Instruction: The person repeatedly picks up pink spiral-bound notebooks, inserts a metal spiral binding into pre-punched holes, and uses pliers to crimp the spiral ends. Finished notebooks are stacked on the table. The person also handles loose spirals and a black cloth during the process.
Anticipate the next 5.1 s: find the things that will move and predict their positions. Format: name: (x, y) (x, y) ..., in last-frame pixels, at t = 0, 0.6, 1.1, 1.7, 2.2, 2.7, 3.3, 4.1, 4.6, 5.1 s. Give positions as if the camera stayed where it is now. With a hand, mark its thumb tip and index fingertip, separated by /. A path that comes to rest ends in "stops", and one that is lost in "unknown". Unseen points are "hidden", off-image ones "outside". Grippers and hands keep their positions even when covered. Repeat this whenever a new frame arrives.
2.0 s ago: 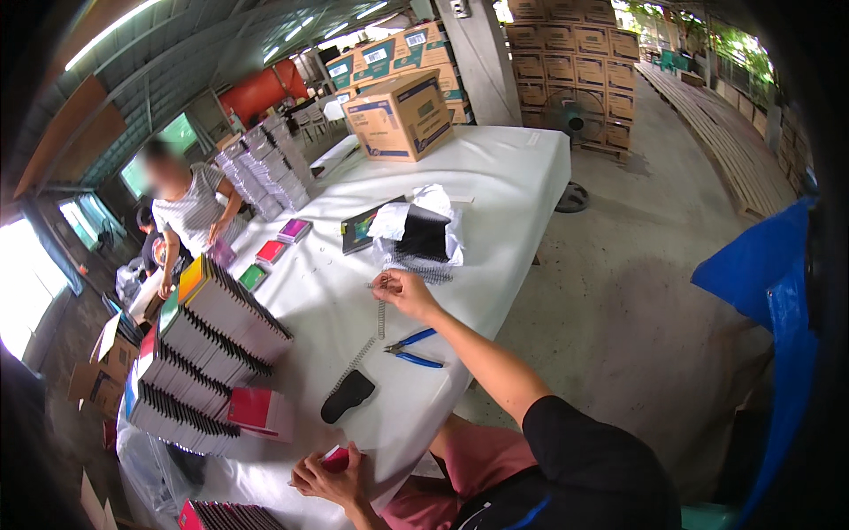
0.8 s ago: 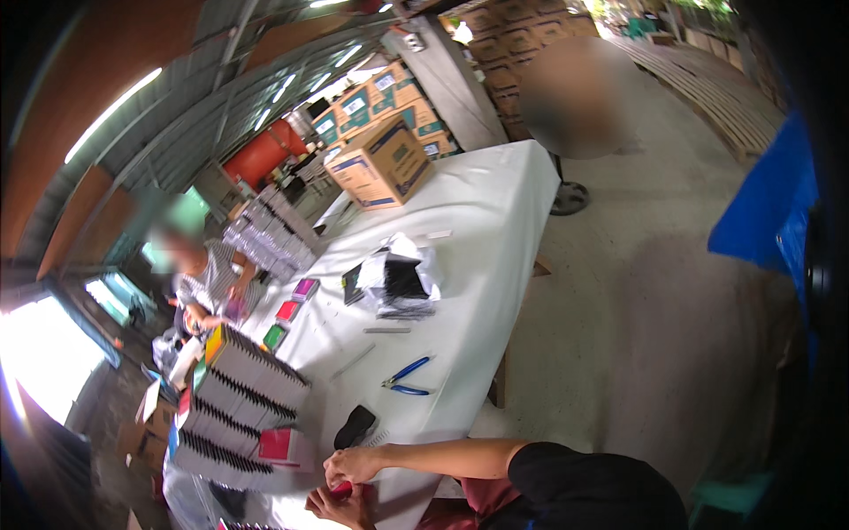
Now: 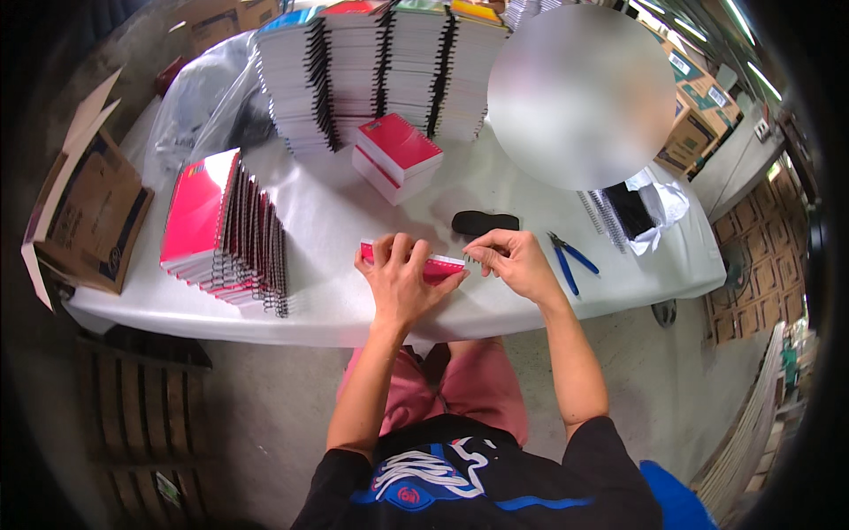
pink notebook: (414, 264) (418, 260) (420, 263) (428, 268) (429, 271) (427, 261) (434, 263) (431, 277) (437, 277) (441, 268)
metal spiral coil: (478, 261) (480, 267) (484, 274) (504, 285) (487, 281) (466, 252) (491, 258) (471, 282) (456, 278) (447, 253)
black cloth pad: (486, 223) (486, 223) (483, 223) (491, 268) (469, 255) (445, 220) (445, 220) (467, 262) (447, 243) (475, 229)
left hand: (461, 275)/(425, 255) (463, 275)/(430, 253) (462, 280)/(429, 259) (459, 279)/(424, 266) (457, 283)/(421, 264) (451, 268)/(416, 253) (450, 262)/(425, 250) (453, 284)/(413, 250) (452, 292)/(395, 251) (415, 257)/(393, 251)
right hand: (472, 249)/(468, 251) (476, 266)/(476, 244) (498, 234)/(488, 211) (479, 258)/(470, 253) (477, 251)/(462, 242) (460, 250)/(467, 219) (448, 260)/(461, 266) (472, 265)/(464, 252) (457, 259)/(446, 246) (534, 254)/(556, 224)

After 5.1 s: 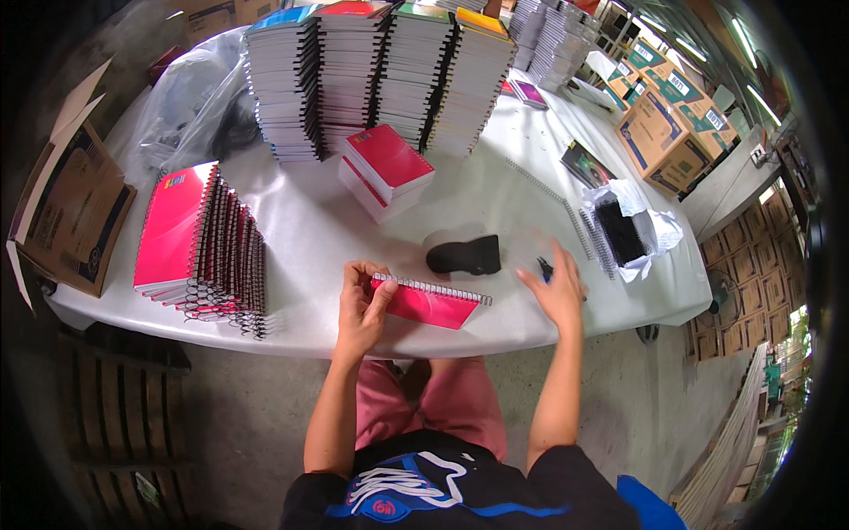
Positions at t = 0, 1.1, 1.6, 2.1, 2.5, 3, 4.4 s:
pink notebook: (424, 302) (405, 261) (400, 269) (159, 205) (170, 223) (163, 224) (163, 224)
pink notebook: (389, 155) (389, 155) (389, 155) (389, 155) (389, 155) (416, 155) (401, 293)
metal spiral coil: (432, 289) (419, 254) (400, 238) (127, 203) (141, 230) stops
metal spiral coil: (537, 182) (537, 182) (537, 182) (537, 182) (537, 182) (537, 182) (471, 276)
blue-handled pliers: (547, 272) (442, 338) (544, 296) stops
left hand: (398, 282)/(374, 274) (397, 284)/(345, 270) (334, 277)/(278, 249) (125, 298)/(105, 276) (141, 273)/(136, 242) (212, 436)/(146, 384) (436, 297)/(405, 282)
right hand: (521, 278)/(546, 248) (462, 316)/(427, 318) (471, 279)/(480, 242) (199, 147)/(208, 123) (205, 135)/(206, 142) (424, 160)/(448, 158) (463, 282)/(451, 267)

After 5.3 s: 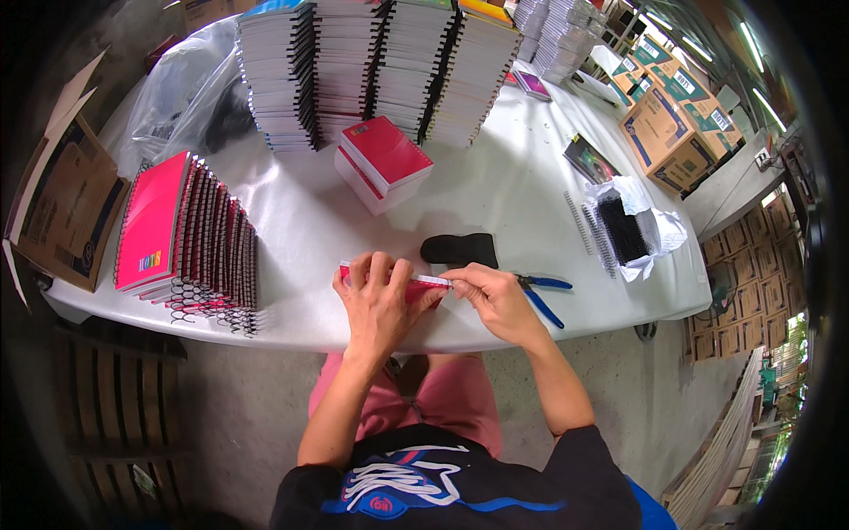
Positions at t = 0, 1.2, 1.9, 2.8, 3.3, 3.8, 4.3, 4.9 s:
pink notebook: (398, 285) (411, 290) (407, 289) (413, 293) (423, 296) (420, 280) (403, 260) (390, 256)
metal spiral coil: (464, 284) (480, 315) (461, 300) (440, 297) (436, 294) (433, 265) (417, 248) (400, 231)
black cloth pad: (459, 249) (450, 259) (444, 257) (407, 270) (408, 250) (476, 230) stops
blue-handled pliers: (539, 294) (539, 294) (539, 294) (539, 294) (539, 294) (535, 305) (443, 320) (500, 284)
left hand: (438, 293)/(406, 272) (436, 304)/(392, 285) (428, 302)/(385, 273) (433, 300)/(368, 254) (439, 305)/(376, 255) (408, 275)/(347, 229) (396, 277)/(308, 246) (366, 258)/(275, 237)
right hand: (455, 287)/(449, 278) (460, 278)/(446, 268) (450, 270)/(436, 260) (411, 269)/(397, 259) (419, 261)/(409, 251) (526, 314)/(536, 286) (427, 328)/(438, 288) (485, 287)/(496, 265)

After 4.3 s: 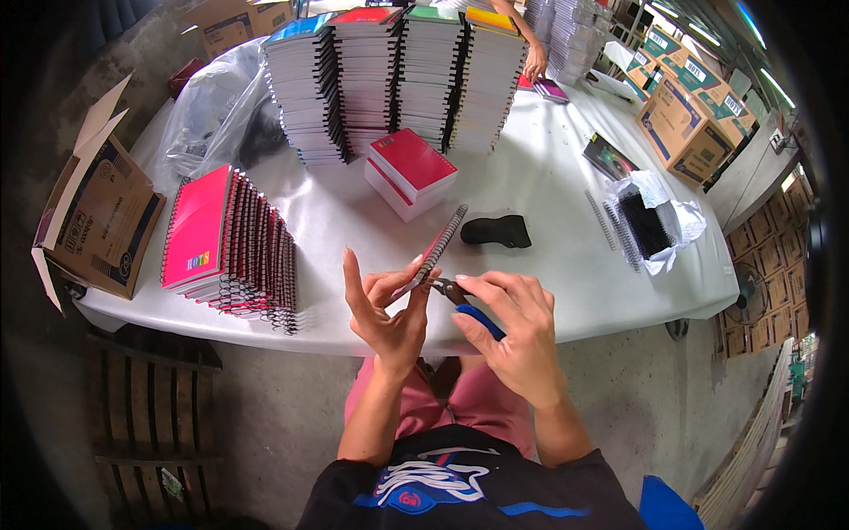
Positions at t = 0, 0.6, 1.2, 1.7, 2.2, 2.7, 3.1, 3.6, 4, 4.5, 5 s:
pink notebook: (431, 256) (420, 253) (337, 236) (189, 185) (202, 227) stops
pink notebook: (413, 159) (413, 159) (413, 159) (413, 159) (413, 159) (413, 159) (428, 157) (428, 276) (422, 290) (422, 287) (427, 282)
metal spiral coil: (443, 244) (427, 230) (290, 216) (255, 218) (227, 221) stops
metal spiral coil: (601, 220) (601, 220) (601, 220) (601, 220) (601, 220) (601, 220) (601, 220) (601, 220) (550, 198) (489, 277) (493, 285)
blue-handled pliers: (468, 307) (525, 281) (564, 281) stops
left hand: (426, 275)/(345, 247) (398, 259)/(313, 241) (291, 310)/(209, 298) (166, 284)/(163, 255) (173, 284)/(168, 243) (153, 342)/(131, 305) (358, 410)/(295, 387) (425, 275)/(420, 269) (432, 294)/(424, 276) (463, 295)/(438, 274) (470, 297)/(433, 272)
right hand: (456, 319)/(465, 282) (512, 284)/(521, 264) (397, 178)/(395, 143) (161, 168)/(139, 168) (257, 143)/(242, 150) (336, 125)/(350, 102) (445, 158)/(464, 152) (540, 227)/(555, 199) (552, 216)/(537, 191) (480, 277)/(473, 270) (488, 281)/(482, 265)

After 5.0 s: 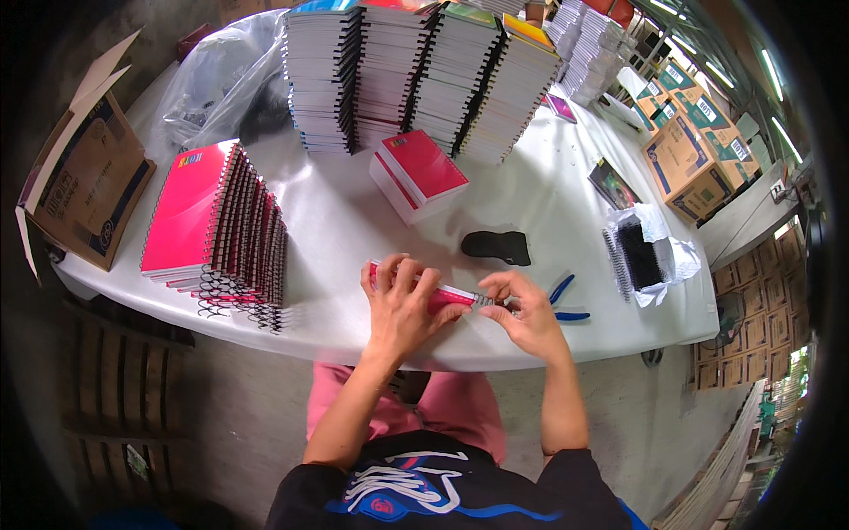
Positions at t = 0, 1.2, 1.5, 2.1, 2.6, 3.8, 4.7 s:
pink notebook: (424, 290) (435, 299) (433, 297) (435, 297) (436, 278) (457, 311) (462, 275)
metal spiral coil: (496, 303) (485, 316) (480, 306) (448, 298) (442, 263) (457, 302) (475, 275)
black cloth pad: (496, 246) (464, 274) (488, 281) (433, 262) (448, 244) stops
blue-handled pliers: (564, 303) (564, 303) (564, 303) (564, 303) (557, 307) (501, 281) (478, 347)
left hand: (466, 310)/(432, 280) (459, 314)/(420, 290) (453, 310)/(411, 274) (449, 313)/(387, 256) (416, 275)/(408, 270) (457, 314)/(452, 293) (447, 308)/(448, 291)
right hand: (489, 298)/(484, 280) (477, 282)/(464, 272) (468, 285)/(458, 271) (444, 277)/(432, 262) (555, 332)/(559, 282) (488, 298)/(502, 268) (479, 358)/(473, 326)

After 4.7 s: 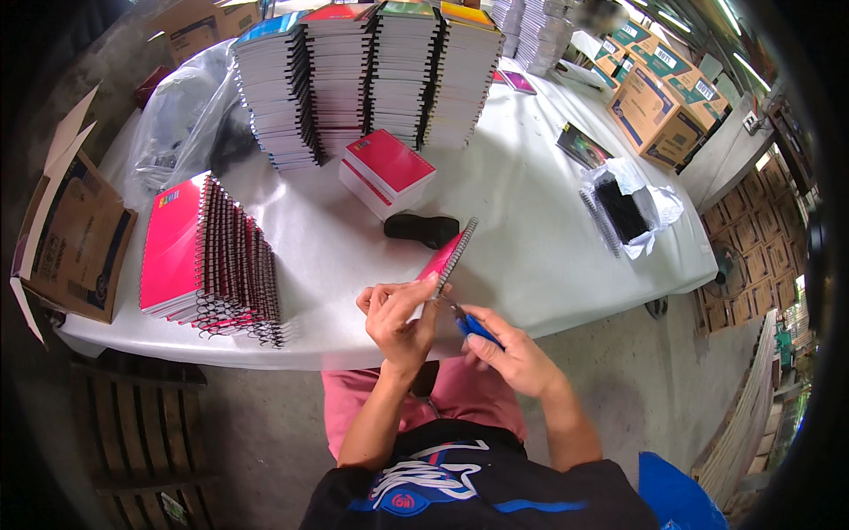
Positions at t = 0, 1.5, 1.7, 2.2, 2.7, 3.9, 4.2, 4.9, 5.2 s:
pink notebook: (443, 260) (170, 239) stops
pink notebook: (389, 160) (389, 160) (392, 163) (408, 256) (418, 279) (413, 291) (412, 288) (407, 287) (413, 288)
metal spiral coil: (455, 257) (141, 249) stops
metal spiral coil: hidden hidden hidden hidden (592, 209) (481, 294) (482, 289) (476, 291) (489, 308)
blue-handled pliers: (471, 326) (547, 263) stops
left hand: (436, 295)/(432, 278) (122, 358)/(104, 324) (162, 446)/(111, 412) (458, 290)/(458, 246) (462, 285)/(440, 272) (457, 298)/(432, 282) (458, 299)/(428, 283) (449, 301)/(419, 285) (453, 305)/(413, 282)
right hand: (475, 336)/(464, 307) (358, 130)/(378, 106) (413, 173)/(429, 172) (449, 261)/(453, 244) (590, 218)/(595, 206) (479, 284)/(467, 290) (482, 274)/(471, 268) (465, 285)/(460, 284) (449, 234)/(436, 218)

